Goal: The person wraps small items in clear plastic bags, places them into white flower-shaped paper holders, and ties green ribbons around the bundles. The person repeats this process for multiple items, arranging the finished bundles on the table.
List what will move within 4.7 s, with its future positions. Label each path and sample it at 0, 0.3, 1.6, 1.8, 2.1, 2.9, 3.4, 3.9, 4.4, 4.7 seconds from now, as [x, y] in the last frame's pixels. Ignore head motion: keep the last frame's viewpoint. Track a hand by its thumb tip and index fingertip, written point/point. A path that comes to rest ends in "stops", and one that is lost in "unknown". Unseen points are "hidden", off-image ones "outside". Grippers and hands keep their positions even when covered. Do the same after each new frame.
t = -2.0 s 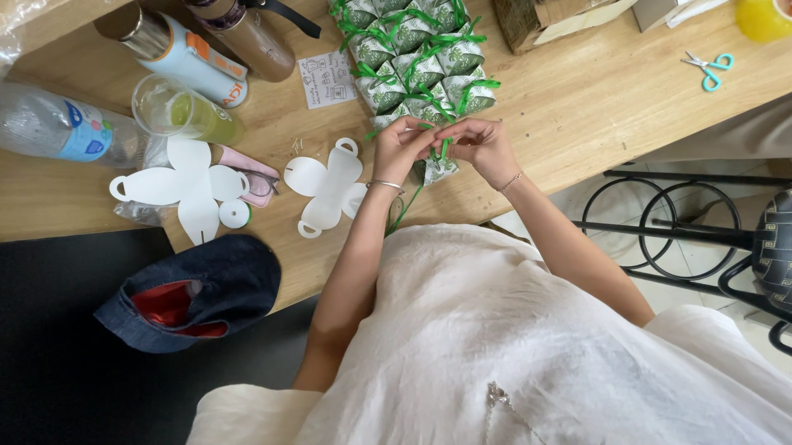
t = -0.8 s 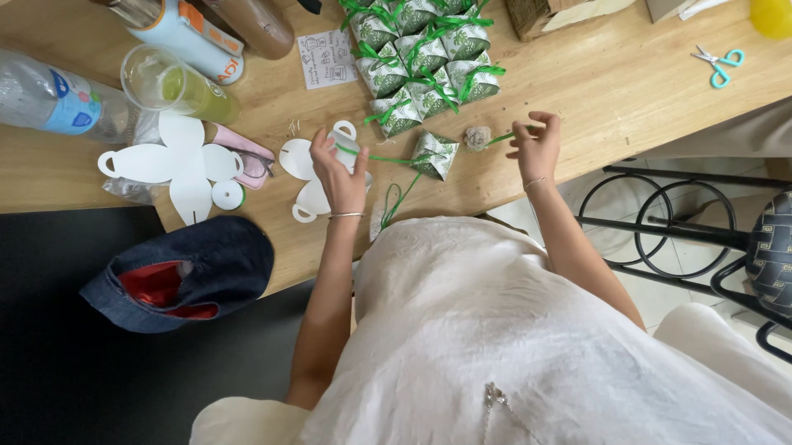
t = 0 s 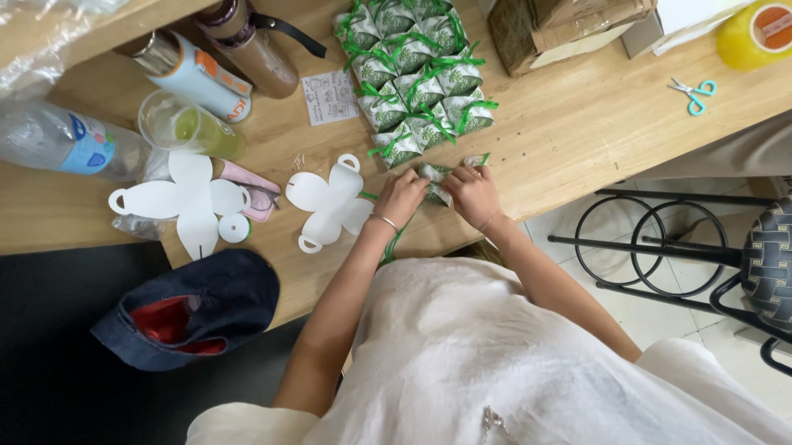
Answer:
green ribbon: [436, 180] [437, 181] [441, 156] stops
left hand: [426, 191]/[429, 180] [427, 188]/[423, 186] [445, 163]/[434, 156] [447, 166]/[439, 160] [447, 168]/[441, 166] [438, 167]/[432, 168] [442, 164]/[446, 167] [440, 165]/[443, 167] [437, 166]/[439, 166] [426, 166]/[417, 160]
right hand: [446, 187]/[445, 184] [454, 182]/[456, 179] [450, 159]/[445, 153] [451, 161]/[446, 158] [453, 171]/[451, 154] [456, 166]/[454, 152] [455, 164]/[453, 167] [454, 162]/[455, 166] [448, 162]/[450, 164] [460, 153]/[461, 157]

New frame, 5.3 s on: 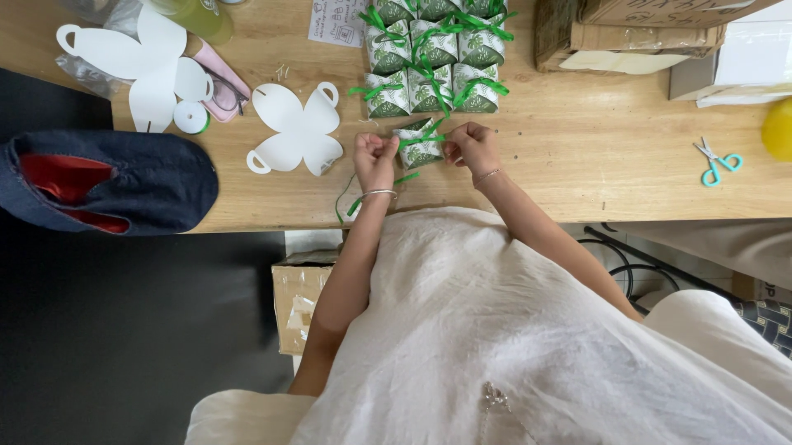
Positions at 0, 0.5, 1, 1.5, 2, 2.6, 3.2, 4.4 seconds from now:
green and white patterned paper gift box: [420, 143] [412, 143] [541, 107] [552, 92] [555, 77] stops
green ribbon: [421, 137] [409, 141] [539, 90] [553, 78] [562, 66] stops
white flower-shaped paper holder: [296, 129] [296, 129] [296, 129] [306, 126] [391, 164] [435, 156] [436, 157] [438, 142]
small white flower ornament: hidden hidden [471, 148] [471, 148] [475, 150] [482, 140] [471, 147] [483, 118]
clear plastic bag with printed card: [335, 20] [335, 20] [335, 20] [335, 20] [335, 20] [335, 20] [351, 2] [462, 40]
left hand: [397, 139]/[380, 141] [387, 174]/[379, 157] [368, 179]/[361, 157] [338, 169]/[336, 159] [394, 209]/[396, 204] [425, 173]/[427, 154] [373, 51]/[355, 8] [415, 62]/[438, 30]
right hand: [453, 132]/[452, 139] [422, 156]/[423, 144] [543, 102]/[544, 92] [566, 92]/[568, 68] [489, 142]/[485, 133] [457, 184]/[449, 165] [446, 191]/[449, 174] [450, 59]/[459, 21]

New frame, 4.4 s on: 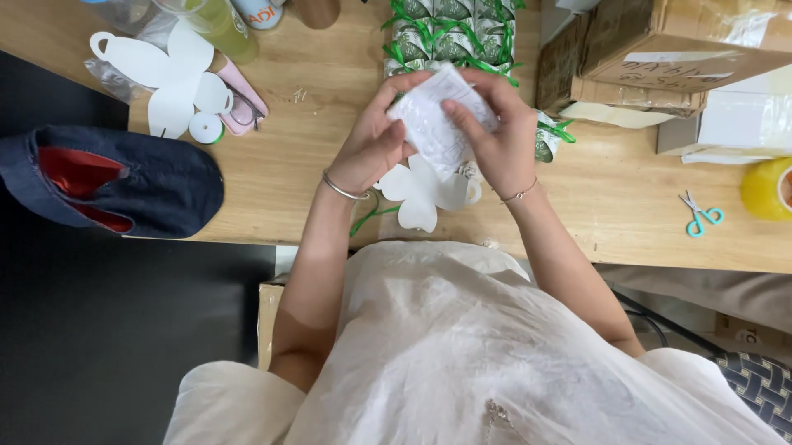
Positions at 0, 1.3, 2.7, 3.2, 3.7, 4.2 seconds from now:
clear plastic bag with printed card: [442, 119] [434, 173] [437, 178] [439, 175] [438, 192] [410, 141]
left hand: [407, 118]/[431, 89] [438, 167]/[416, 81] [437, 131]/[440, 129] [441, 126]/[446, 120] [447, 226]/[453, 115] [408, 176]/[412, 103]
right hand: [440, 115]/[451, 83] [432, 155]/[438, 133] [425, 176]/[438, 160] [429, 172]/[438, 156] [441, 218]/[428, 203] [500, 174]/[508, 152]

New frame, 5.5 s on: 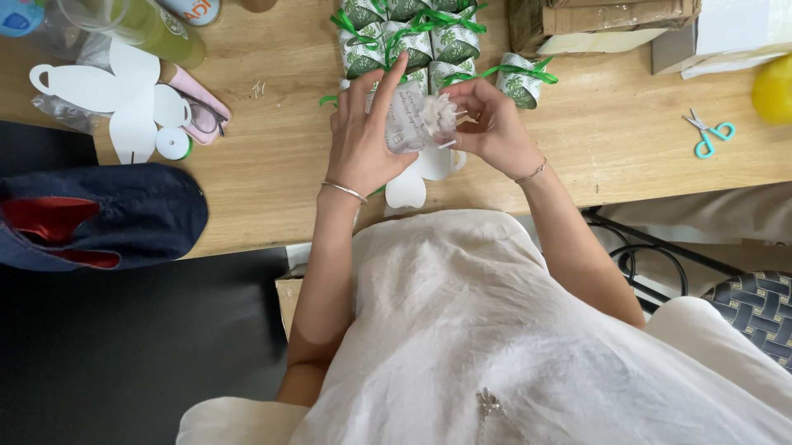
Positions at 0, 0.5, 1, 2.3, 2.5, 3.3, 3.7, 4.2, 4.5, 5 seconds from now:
small white flower ornament: [438, 115] [445, 109] [447, 117] [471, 88] [457, 89] [448, 76] [434, 64] [430, 122] [427, 114] [470, 134]
clear plastic bag with printed card: [418, 119] [426, 119] [426, 122] [428, 90] [420, 87] [436, 76] [443, 74] [452, 127] [433, 104] [468, 123]
left hand: [415, 152]/[402, 58] [419, 160]/[409, 66] [420, 155]/[397, 60] [355, 80]/[354, 65] [351, 99]/[383, 71] [432, 83]/[446, 84] [456, 100]/[456, 67] [410, 90]/[431, 70] [423, 103]/[399, 55] [457, 138]/[459, 105]
right hand: [443, 140]/[444, 95] [444, 137]/[446, 89] [461, 137]/[453, 95] [460, 107]/[489, 71] [451, 113]/[483, 78] [443, 104]/[471, 80] [467, 101]/[461, 52] [473, 121]/[459, 101] [506, 79]/[497, 68] [485, 80]/[507, 48]

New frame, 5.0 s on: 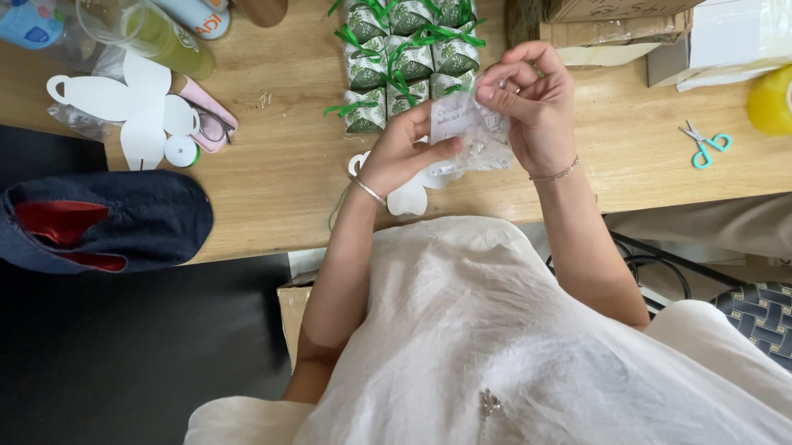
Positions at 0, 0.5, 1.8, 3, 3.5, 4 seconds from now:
white flower-shaped paper holder: [410, 183] [410, 183] [410, 183] [410, 183] [410, 183] [389, 144]
small white flower ornament: [473, 138] [445, 124] [454, 132] [422, 193] [403, 182] [403, 156]
clear plastic bag with printed card: [470, 129] [446, 105] [450, 124] [420, 194] [402, 184] [407, 156]
left hand: [459, 143]/[461, 111] [436, 110]/[421, 117] [461, 169]/[444, 93] [422, 208]/[405, 192] [397, 187]/[393, 180] [385, 165]/[351, 148]
right hand: [487, 87]/[509, 56] [492, 89]/[513, 45] [478, 93]/[470, 99] [442, 166]/[447, 157] [418, 170]/[409, 163] [412, 151]/[421, 148]

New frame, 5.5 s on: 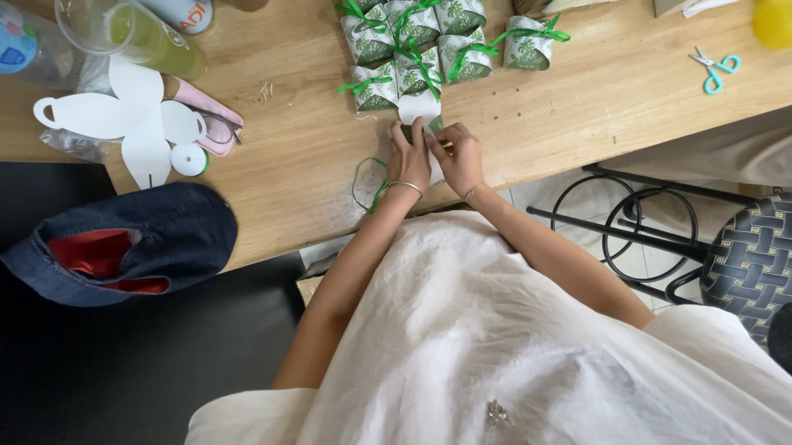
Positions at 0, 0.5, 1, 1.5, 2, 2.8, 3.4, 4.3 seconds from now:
white flower-shaped paper holder: [420, 129] [440, 127] [466, 105] [464, 79] [448, 84] [455, 95] [456, 98] [449, 97]
left hand: [428, 147]/[419, 118] [442, 166]/[422, 112] [440, 127]/[427, 99] [423, 129]/[426, 100] [429, 124]/[429, 105] [432, 116]/[428, 111] [429, 110]/[424, 105] [432, 129]/[427, 96]
right hand: [432, 140]/[436, 139] [444, 145]/[448, 142] [471, 124]/[472, 122] [444, 112]/[441, 105] [450, 112]/[446, 103] [443, 118]/[445, 109] [463, 112]/[467, 86] [437, 112]/[438, 105]

